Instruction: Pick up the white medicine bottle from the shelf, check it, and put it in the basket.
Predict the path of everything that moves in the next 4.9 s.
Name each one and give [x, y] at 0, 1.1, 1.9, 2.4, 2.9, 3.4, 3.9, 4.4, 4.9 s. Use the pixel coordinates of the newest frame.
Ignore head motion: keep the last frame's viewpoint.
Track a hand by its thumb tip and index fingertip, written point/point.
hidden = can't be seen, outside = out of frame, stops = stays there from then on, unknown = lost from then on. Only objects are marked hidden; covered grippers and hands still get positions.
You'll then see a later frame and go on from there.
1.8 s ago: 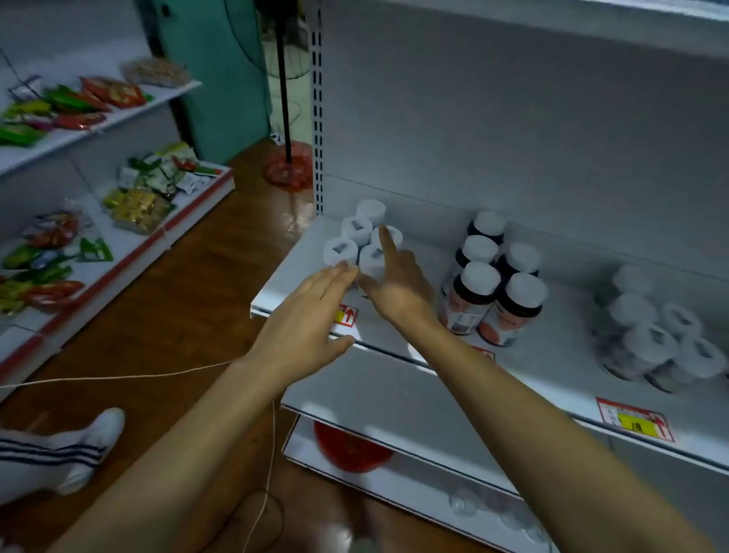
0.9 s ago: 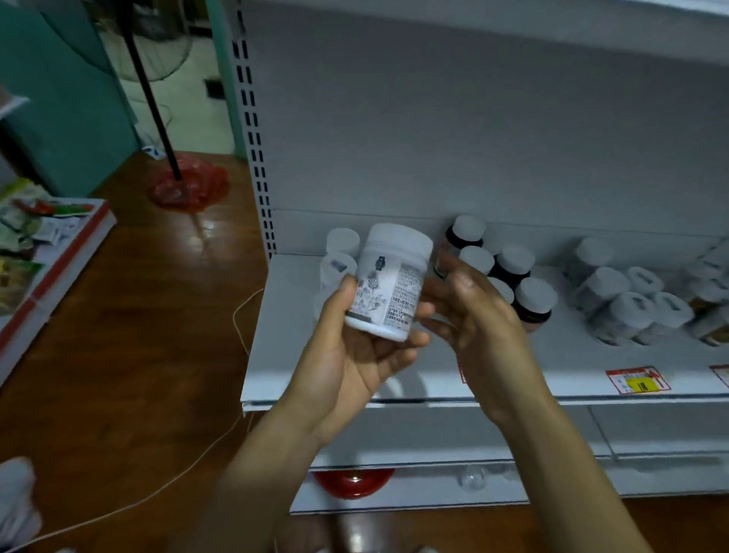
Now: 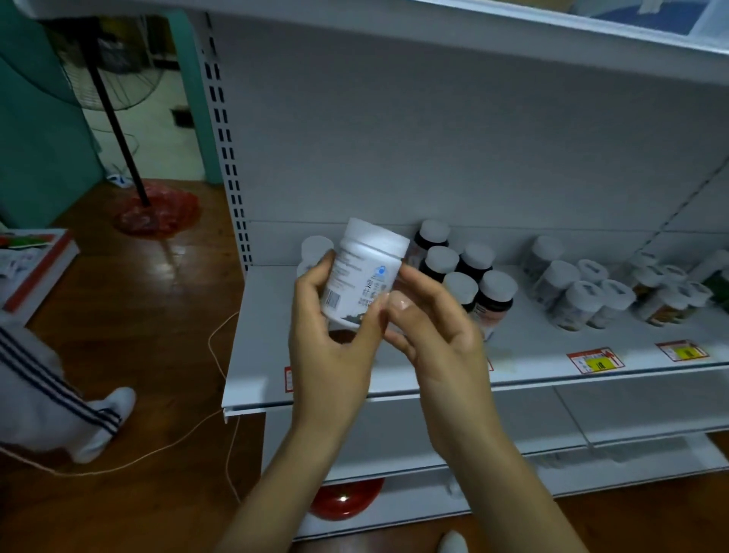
white medicine bottle: [363, 275] [379, 243] [417, 224] [414, 239] [401, 248] [371, 261] [364, 304] [354, 309] [354, 309]
white medicine bottle: hidden hidden hidden hidden hidden hidden [309, 318] [313, 289] [368, 244]
left hand: [391, 295]/[348, 254] [393, 240]/[375, 236] [409, 232]/[409, 220] [390, 226]/[404, 231] [364, 248]/[399, 247] [391, 289]/[365, 257] [338, 322]/[299, 288] [335, 289]/[294, 257] [359, 241]/[356, 217]
right hand: [383, 300]/[391, 267] [402, 266]/[395, 253] [451, 253]/[426, 248] [399, 282]/[428, 246] [427, 269]/[374, 273] [377, 306]/[392, 257] [346, 325]/[372, 300] [368, 298]/[379, 281] [369, 273]/[393, 249]

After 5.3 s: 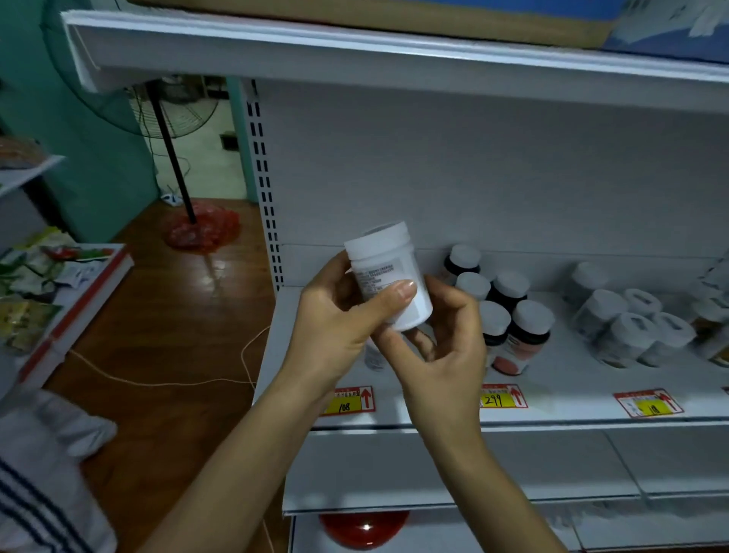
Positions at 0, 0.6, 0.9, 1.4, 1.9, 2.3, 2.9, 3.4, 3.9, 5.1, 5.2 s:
white medicine bottle: [388, 277] [389, 257] [373, 250] [382, 255] [325, 295] [339, 343] hidden hidden hidden hidden hidden
white medicine bottle: [374, 302] [374, 302] [374, 302] [374, 302] [374, 302] [374, 301] [373, 242] [375, 246] [372, 246] [408, 266] [408, 264]
left hand: [410, 295]/[399, 259] [360, 264]/[404, 260] [374, 253]/[380, 248] [352, 250]/[360, 264] [349, 309]/[318, 288] [364, 360]/[324, 345] [396, 295]/[353, 241] [351, 268]/[403, 271] [385, 294]/[350, 258] [393, 304]/[376, 283] [399, 307]/[373, 279]
right hand: [376, 323]/[417, 282] [431, 276]/[344, 283] [413, 281]/[358, 297] [399, 286]/[377, 274] [413, 269]/[406, 261] [361, 309]/[372, 286] [372, 183]/[380, 206] [399, 250]/[379, 208] [397, 258]/[394, 205] [421, 293]/[410, 218] [419, 292]/[409, 216]

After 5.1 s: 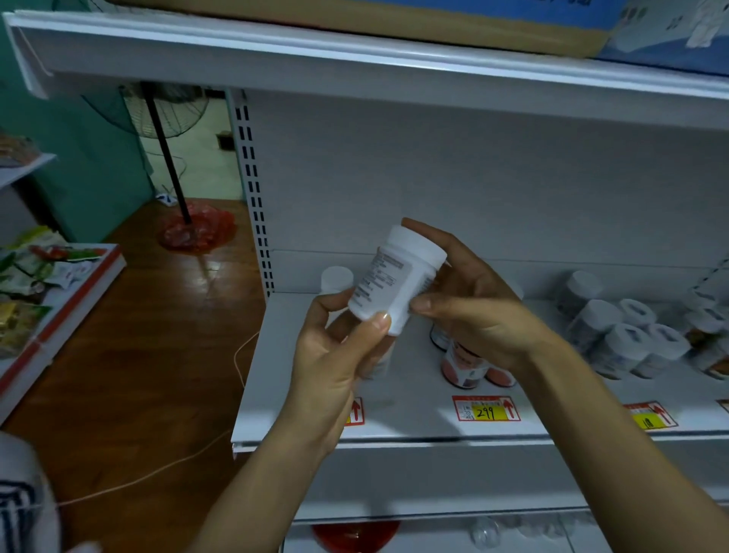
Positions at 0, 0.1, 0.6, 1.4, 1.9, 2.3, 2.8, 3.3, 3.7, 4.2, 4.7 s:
white medicine bottle: [395, 280] [395, 279] [396, 280] [379, 262] [372, 307] stops
white medicine bottle: [331, 313] [331, 313] [331, 313] [331, 313] [331, 313] [321, 307] [319, 277] [499, 377] [536, 382] [422, 287] [434, 301]
left hand: [380, 320]/[363, 296] [386, 322]/[360, 292] [340, 297]/[371, 290] [346, 328]/[329, 299] [355, 388]/[351, 379] [328, 354]/[333, 347] [348, 307]/[311, 254] [438, 350]/[532, 376] [555, 402]/[517, 356] [431, 322]/[386, 273] [411, 330]/[429, 320]
right hand: [410, 307]/[399, 229] [408, 306]/[398, 227] [405, 308]/[397, 230] [376, 252]/[386, 226] [359, 304]/[371, 293] [309, 303]/[337, 301] [325, 219]/[338, 233] [500, 351]/[473, 300] [541, 361]/[516, 314] [442, 299]/[428, 251] [454, 312]/[426, 248]

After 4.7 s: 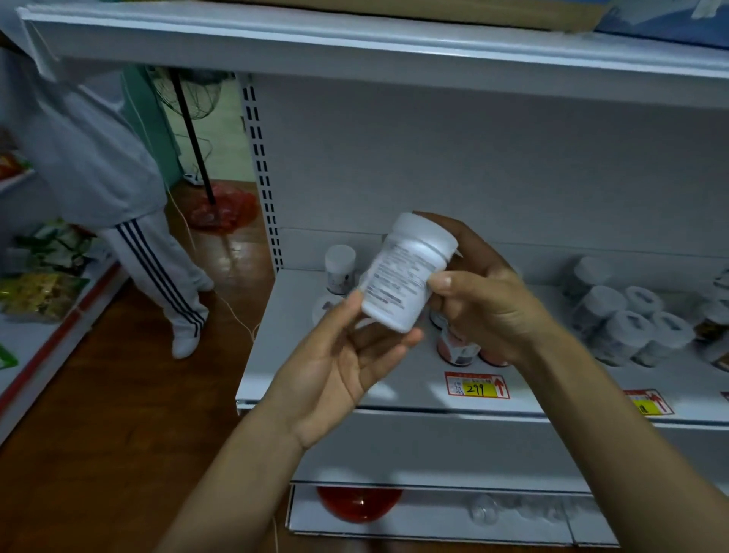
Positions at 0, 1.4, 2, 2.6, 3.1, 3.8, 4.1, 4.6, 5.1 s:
white medicine bottle: [407, 271] [337, 285] stops
white medicine bottle: [339, 268] [341, 262] [370, 245] [452, 315] [438, 306] [368, 270] [361, 262] [383, 256] [668, 373]
left hand: [376, 294]/[407, 291] [327, 328]/[332, 308] [363, 289]/[324, 234] [434, 373]/[454, 359] [436, 389]/[402, 329] [365, 335]/[326, 290] [353, 318]/[309, 279] [373, 292]/[352, 237] [677, 429]/[671, 363]
right hand: [424, 283]/[406, 223] [321, 250]/[344, 237] [381, 213]/[378, 196] [489, 323]/[457, 275] [457, 337]/[434, 266] [382, 294]/[370, 224] [349, 269]/[354, 205] [369, 288]/[387, 204] [692, 424]/outside

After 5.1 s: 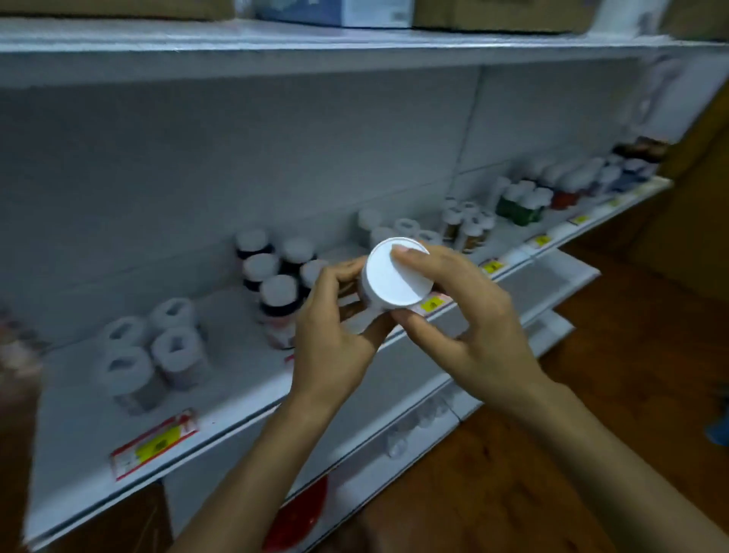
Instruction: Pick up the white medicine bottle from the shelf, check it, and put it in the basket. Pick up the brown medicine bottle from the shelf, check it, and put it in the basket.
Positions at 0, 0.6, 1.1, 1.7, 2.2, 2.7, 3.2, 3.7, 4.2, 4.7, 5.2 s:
white medicine bottle: [394, 275] outside outside outside outside outside outside hidden hidden hidden hidden
left hand: [405, 311]/[378, 268] outside outside outside outside outside outside outside outside outside [697, 303]/[710, 271]
right hand: [399, 304]/[399, 246] outside outside outside outside outside outside outside outside outside [697, 288]/[669, 249]

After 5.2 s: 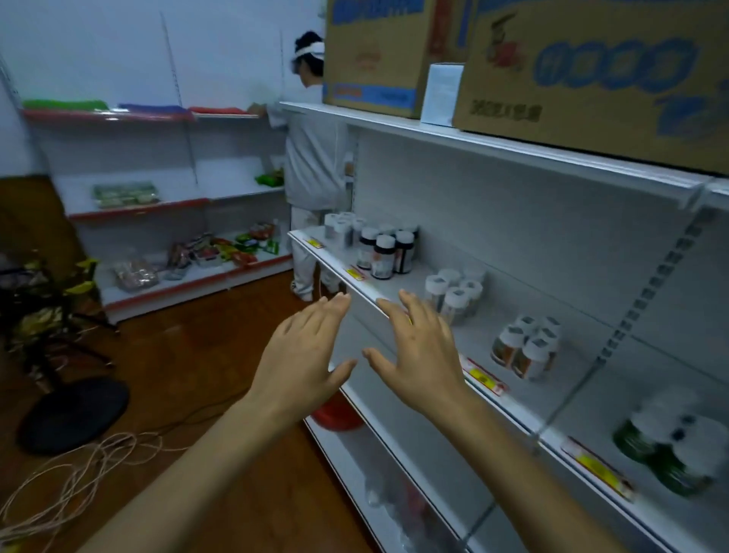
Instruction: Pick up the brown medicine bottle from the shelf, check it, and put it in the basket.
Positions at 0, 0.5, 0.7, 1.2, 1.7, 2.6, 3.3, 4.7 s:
brown medicine bottle with pink label: [384, 257] [384, 257] [384, 257] [389, 257] [375, 208] [368, 190] [369, 190] [363, 189]
left hand: [358, 363]/[348, 295] [343, 273]/[344, 235] [358, 262]/[362, 232] [357, 235]/[367, 231] [355, 198]/[368, 215] [346, 188]/[366, 196] [349, 188]/[361, 191] [333, 202]/[341, 189]
right hand: [363, 343]/[379, 291] [340, 291]/[363, 262] [361, 267]/[382, 242] [378, 251]/[398, 241] [379, 206]/[401, 207] [348, 188]/[365, 183] [359, 193]/[369, 187] [336, 191]/[355, 191]

